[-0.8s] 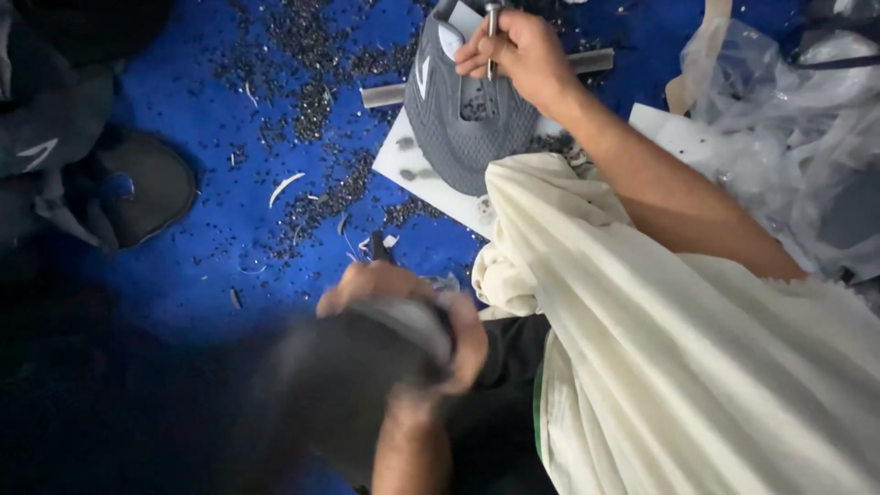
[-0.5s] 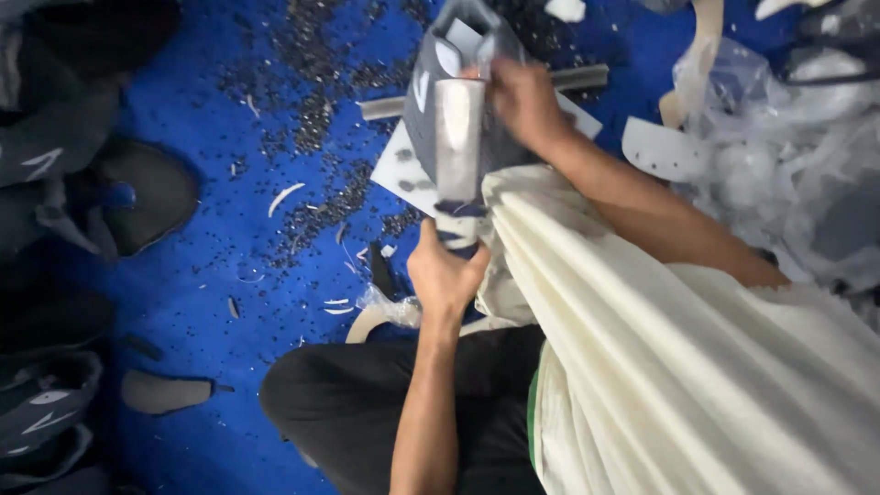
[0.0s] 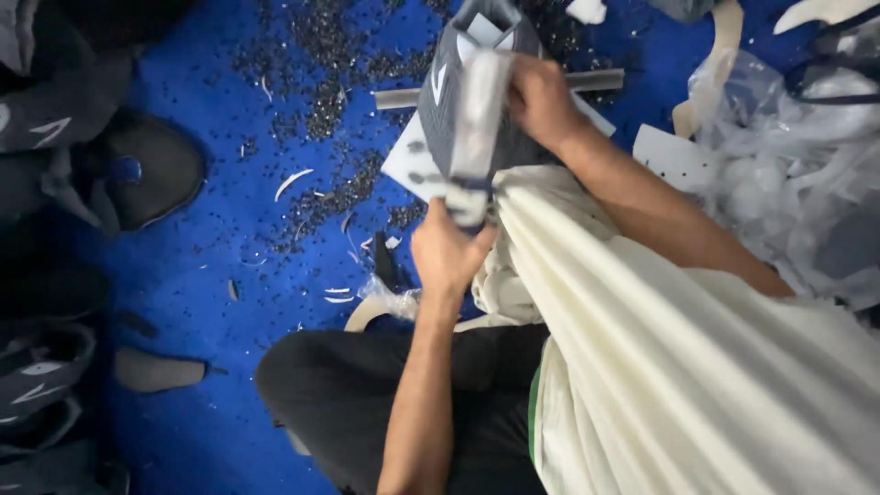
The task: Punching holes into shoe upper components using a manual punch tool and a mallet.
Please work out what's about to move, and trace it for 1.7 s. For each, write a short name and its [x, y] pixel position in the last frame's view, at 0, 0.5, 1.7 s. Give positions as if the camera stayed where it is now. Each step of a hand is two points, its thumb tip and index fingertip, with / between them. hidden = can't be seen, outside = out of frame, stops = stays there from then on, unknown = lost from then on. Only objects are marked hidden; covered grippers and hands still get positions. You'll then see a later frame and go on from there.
metal bar mallet with wrapped handle: [476, 135] [355, 329] [403, 176]
slim metal hole punch: [509, 21] [508, 10] [475, 52]
left hand: [488, 220]/[454, 207] [475, 217]/[435, 213] [459, 250]/[425, 244]
right hand: [497, 49]/[487, 48] [506, 27]/[500, 32] [460, 60]/[456, 71]

